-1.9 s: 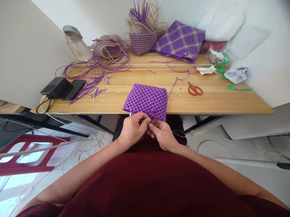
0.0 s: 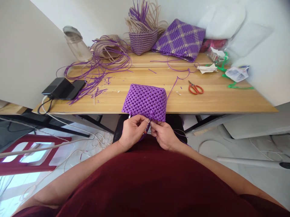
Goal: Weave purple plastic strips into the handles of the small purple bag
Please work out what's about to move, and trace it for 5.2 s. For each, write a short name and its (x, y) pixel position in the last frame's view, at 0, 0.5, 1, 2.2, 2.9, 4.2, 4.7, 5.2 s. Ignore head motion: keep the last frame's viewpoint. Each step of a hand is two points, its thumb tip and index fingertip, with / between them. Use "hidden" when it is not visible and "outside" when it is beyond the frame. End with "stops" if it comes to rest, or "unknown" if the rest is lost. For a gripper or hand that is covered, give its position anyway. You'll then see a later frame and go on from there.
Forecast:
white twist tie: (149, 122) (146, 127) (149, 128) (151, 126) (150, 128) (150, 129) (147, 127) (150, 131)
left hand: (149, 120)/(148, 124) (150, 124)/(147, 128) (152, 127)/(151, 130) (153, 126)/(149, 126) (150, 122)/(147, 124) (152, 127)/(152, 127) (147, 122)/(148, 123) (150, 131)/(151, 128)
right hand: (149, 122)/(153, 125) (150, 125)/(155, 128) (167, 134)/(164, 131) (155, 126)/(157, 129) (155, 130)/(152, 131) (154, 128)/(152, 128) (152, 130)/(151, 133) (152, 131)/(151, 131)

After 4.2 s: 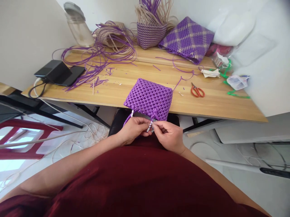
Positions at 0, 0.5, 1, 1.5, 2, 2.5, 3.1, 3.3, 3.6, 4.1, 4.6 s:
white twist tie: (150, 126) (148, 124) (150, 128) (146, 125) (147, 129) (147, 129) (149, 129) (151, 127) (151, 127) (143, 143) (221, 98)
left hand: (152, 125)/(152, 125) (148, 119)/(148, 120) (149, 128)/(151, 125) (148, 120)/(146, 120) (148, 127)/(149, 126) (148, 124)/(153, 125) (148, 125)/(150, 122) (150, 128)/(148, 122) (153, 129)/(152, 128) (151, 125)/(151, 124) (149, 119)/(152, 119)
right hand: (155, 125)/(153, 125) (153, 128)/(151, 130) (152, 128)/(151, 128) (152, 127)/(153, 134) (150, 129)/(149, 127) (151, 129)/(150, 128) (152, 129)/(154, 132) (154, 127)/(156, 130) (154, 127)/(154, 129) (146, 141)/(147, 144) (213, 99)/(219, 90)

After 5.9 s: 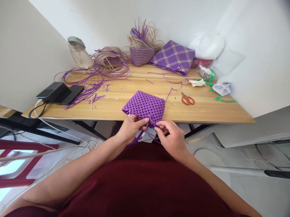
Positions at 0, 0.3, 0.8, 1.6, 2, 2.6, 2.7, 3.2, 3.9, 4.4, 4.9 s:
left hand: (151, 119)/(146, 118) (150, 122)/(147, 122) (151, 120)/(148, 121) (156, 119)/(153, 124) (156, 123)/(152, 126) (154, 122)/(151, 127) (154, 122)/(151, 126) (156, 124)/(152, 127) (158, 125)/(154, 125) (157, 124)/(154, 123) (157, 121)/(153, 125)
right hand: (158, 128)/(157, 125) (158, 132)/(155, 128) (153, 125)/(151, 122) (158, 123)/(156, 124) (155, 124)/(154, 126) (153, 125)/(153, 128) (154, 124)/(153, 129) (154, 126)/(157, 135) (152, 131)/(157, 139) (152, 132)/(156, 138) (162, 127)/(158, 130)

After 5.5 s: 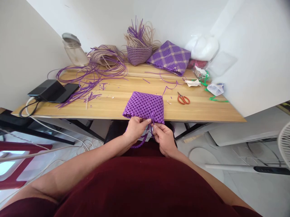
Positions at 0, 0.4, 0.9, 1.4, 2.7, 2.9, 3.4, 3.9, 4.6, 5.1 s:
small purple woven bag: (145, 106) (145, 106) (146, 106) (145, 106) (147, 106) (148, 106) (148, 107) (148, 105) (144, 102) (140, 100)
left hand: (153, 119)/(149, 126) (154, 121)/(152, 124) (154, 121)/(152, 122) (155, 123)/(151, 122) (153, 124)/(152, 123) (153, 123)/(152, 123) (154, 125)/(151, 123) (154, 122)/(151, 123) (149, 114)/(146, 115) (148, 112)/(146, 114)
right hand: (154, 125)/(152, 126) (154, 126)/(153, 125) (153, 125)/(152, 128) (154, 126)/(154, 129) (148, 125)/(150, 132) (147, 127)/(149, 132) (147, 129)/(150, 135) (152, 128)/(152, 128) (190, 171)/(195, 171) (207, 182)/(201, 169)

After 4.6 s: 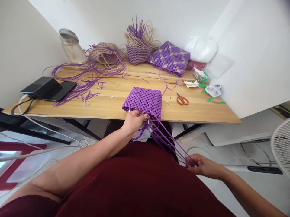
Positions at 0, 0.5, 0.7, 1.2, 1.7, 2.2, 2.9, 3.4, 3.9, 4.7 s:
left hand: (148, 114)/(146, 115) (147, 112)/(146, 114) (150, 115)/(147, 116) (149, 117)/(147, 120) (151, 118)/(148, 124) (150, 118)/(146, 125) (151, 126)/(149, 119) (151, 125)/(151, 122) (151, 122)/(148, 125) (152, 125)/(151, 122)
right hand: (188, 171)/(193, 171) (204, 182)/(198, 170) (173, 136)/(168, 132) (150, 123)/(150, 119) (147, 126)/(148, 128) (144, 130)/(150, 133) (147, 130)/(151, 135) (156, 126)/(156, 128) (149, 128)/(147, 126) (150, 124)/(152, 130)

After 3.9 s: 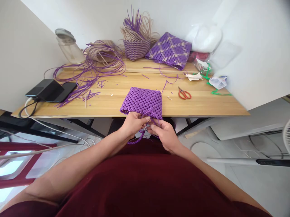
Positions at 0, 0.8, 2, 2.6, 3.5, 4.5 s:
right hand: (150, 124)/(148, 123) (151, 120)/(154, 126) (155, 119)/(152, 122) (155, 125)/(152, 127) (150, 127)/(152, 128) (156, 126)/(152, 118)

